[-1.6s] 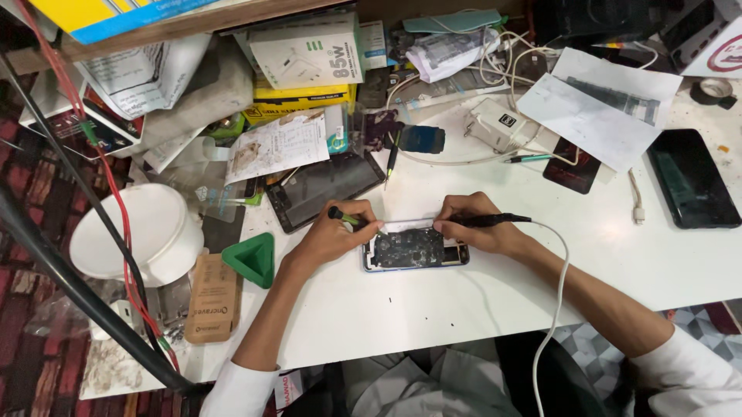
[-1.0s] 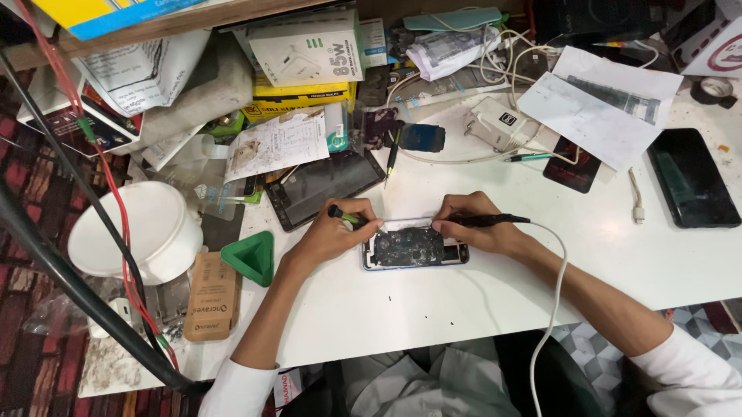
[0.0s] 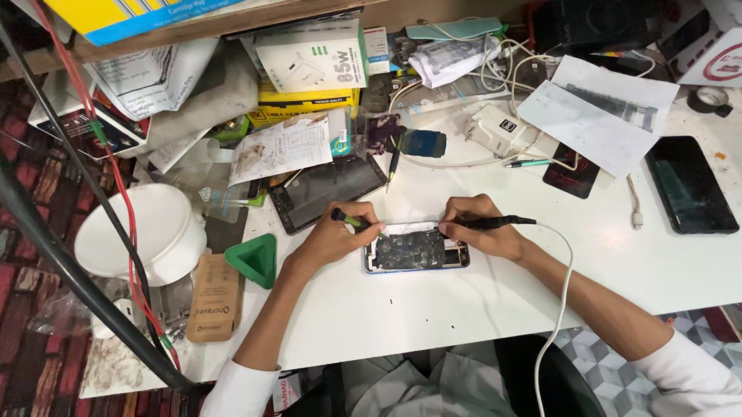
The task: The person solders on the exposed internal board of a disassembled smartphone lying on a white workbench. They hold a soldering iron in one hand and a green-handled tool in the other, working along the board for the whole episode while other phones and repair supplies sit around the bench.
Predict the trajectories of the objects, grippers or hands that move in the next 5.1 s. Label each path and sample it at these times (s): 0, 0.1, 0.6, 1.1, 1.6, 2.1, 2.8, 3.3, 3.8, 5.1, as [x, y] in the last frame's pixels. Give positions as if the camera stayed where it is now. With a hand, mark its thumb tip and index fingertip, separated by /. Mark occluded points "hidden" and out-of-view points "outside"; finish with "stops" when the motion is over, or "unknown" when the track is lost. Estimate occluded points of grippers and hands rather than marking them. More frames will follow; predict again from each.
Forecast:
left hand: [382, 229]/[371, 230] [383, 229]/[371, 231] [383, 229]/[371, 231] [383, 229]/[371, 232] [383, 228]/[371, 231] [384, 228]/[371, 231] [384, 228]/[372, 231] [383, 228]/[371, 231] [383, 228]/[372, 232] [395, 240]/[390, 233]
right hand: [443, 228]/[450, 234] [443, 229]/[450, 234] [444, 228]/[451, 233] [447, 228]/[455, 232] [449, 229]/[458, 232] [451, 225]/[466, 230] [455, 225]/[468, 229] [456, 228]/[465, 232] stops

